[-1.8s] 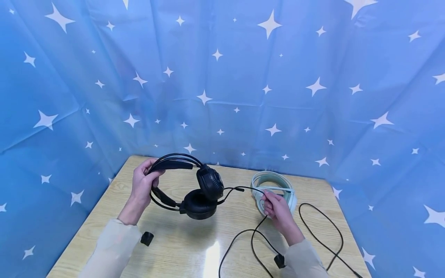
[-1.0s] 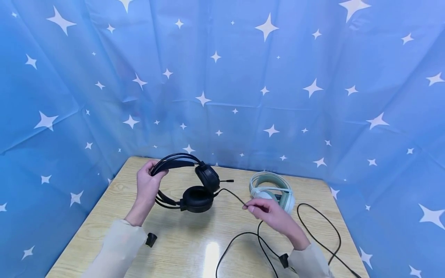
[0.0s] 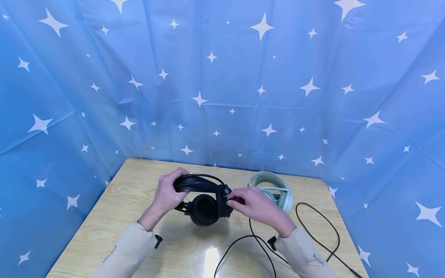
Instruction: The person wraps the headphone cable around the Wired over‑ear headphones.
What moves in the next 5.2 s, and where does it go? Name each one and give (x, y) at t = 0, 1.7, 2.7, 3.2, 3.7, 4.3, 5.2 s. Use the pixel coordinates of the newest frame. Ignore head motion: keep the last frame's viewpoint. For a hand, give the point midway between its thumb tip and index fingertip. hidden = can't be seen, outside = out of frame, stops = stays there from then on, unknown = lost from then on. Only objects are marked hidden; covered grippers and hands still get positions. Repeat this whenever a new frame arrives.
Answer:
black wired over-ear headphones: (204, 198) (207, 210) (219, 183) (225, 175) (226, 172) (219, 169) (219, 176)
black headphone cable: (252, 232) (263, 234) hidden (252, 245) (251, 246) (249, 249) (245, 241)
left hand: (195, 182) (186, 180) (187, 169) (193, 166) (195, 166) (192, 167) (200, 171)

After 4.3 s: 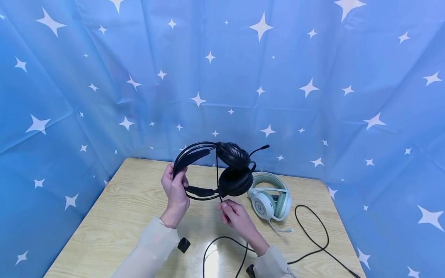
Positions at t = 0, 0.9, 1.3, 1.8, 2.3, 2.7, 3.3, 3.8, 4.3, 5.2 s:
black wired over-ear headphones: (217, 171) (217, 177) (216, 182) (213, 183) (213, 185) (213, 190) (210, 199) (211, 204) (213, 207) (224, 204)
black headphone cable: (246, 251) (242, 243) (248, 241) (249, 234) (255, 232) (242, 227) (243, 234) (247, 233) (251, 241) (267, 258)
left hand: (189, 168) (198, 172) (199, 178) (196, 178) (195, 179) (195, 180) (196, 181) (193, 181) (191, 183) (197, 178)
right hand: (226, 208) (227, 208) (233, 200) (240, 196) (252, 190) (255, 186) (255, 187) (255, 185) (251, 182) (246, 185)

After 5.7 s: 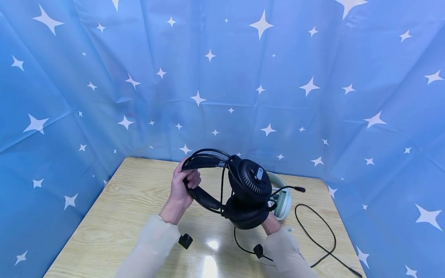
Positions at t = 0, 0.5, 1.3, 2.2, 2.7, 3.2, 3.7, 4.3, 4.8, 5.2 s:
black wired over-ear headphones: (230, 189) (229, 175) (222, 164) (217, 169) (213, 171) (213, 176) (213, 181) (214, 184) (215, 191) (216, 197)
black headphone cable: (253, 249) (240, 241) (235, 230) (224, 200) (222, 202) (227, 199) (230, 197) (236, 191) (243, 187) (245, 187)
left hand: (197, 168) (196, 165) (190, 163) (192, 166) (193, 169) (194, 173) (196, 176) (198, 179) (199, 183) (202, 184)

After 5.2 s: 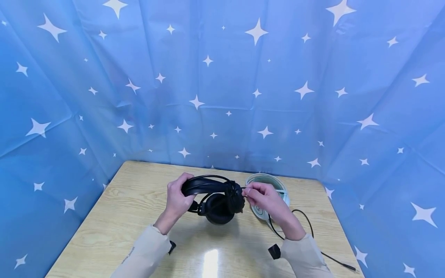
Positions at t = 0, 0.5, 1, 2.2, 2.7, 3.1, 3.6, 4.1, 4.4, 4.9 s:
black wired over-ear headphones: (215, 198) (213, 204) (212, 212) (219, 210) (217, 196) (217, 184) (214, 174) (211, 169) (207, 165) (203, 164)
black headphone cable: (243, 188) (242, 190) (239, 194) (234, 184) (224, 182) (217, 180) (208, 178) (229, 195) (222, 196) (218, 196)
left hand: (201, 185) (200, 187) (199, 189) (193, 184) (188, 175) (184, 173) (182, 170) (180, 169) (178, 169) (174, 169)

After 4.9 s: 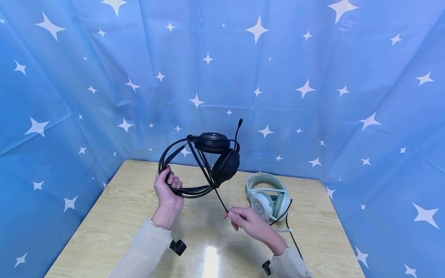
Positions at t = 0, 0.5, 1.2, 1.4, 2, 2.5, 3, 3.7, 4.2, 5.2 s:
black wired over-ear headphones: (202, 164) (208, 171) (211, 177) (211, 179) (209, 184) (210, 187) (209, 192) (210, 201) (210, 202) (213, 215)
black headphone cable: (218, 195) (213, 197) (211, 202) (210, 204) (209, 208) (210, 207) (210, 206) (214, 206) (217, 206) (213, 210)
left hand: (173, 169) (179, 170) (189, 172) (190, 174) (193, 178) (193, 180) (196, 185) (198, 189) (198, 187) (192, 188)
right hand: (231, 217) (227, 218) (226, 220) (228, 221) (236, 217) (237, 213) (240, 209) (243, 202) (247, 192) (240, 194)

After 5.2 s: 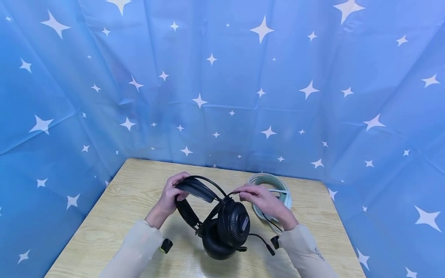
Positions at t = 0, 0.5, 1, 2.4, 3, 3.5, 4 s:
black wired over-ear headphones: (216, 215) (220, 206) (221, 179) (203, 176) (206, 187) (209, 196) (212, 203)
black headphone cable: (216, 210) hidden hidden (203, 185) (198, 198) (199, 211) (207, 213)
left hand: (194, 188) (192, 179) (188, 170) (181, 172) (193, 178) (200, 184) (204, 188)

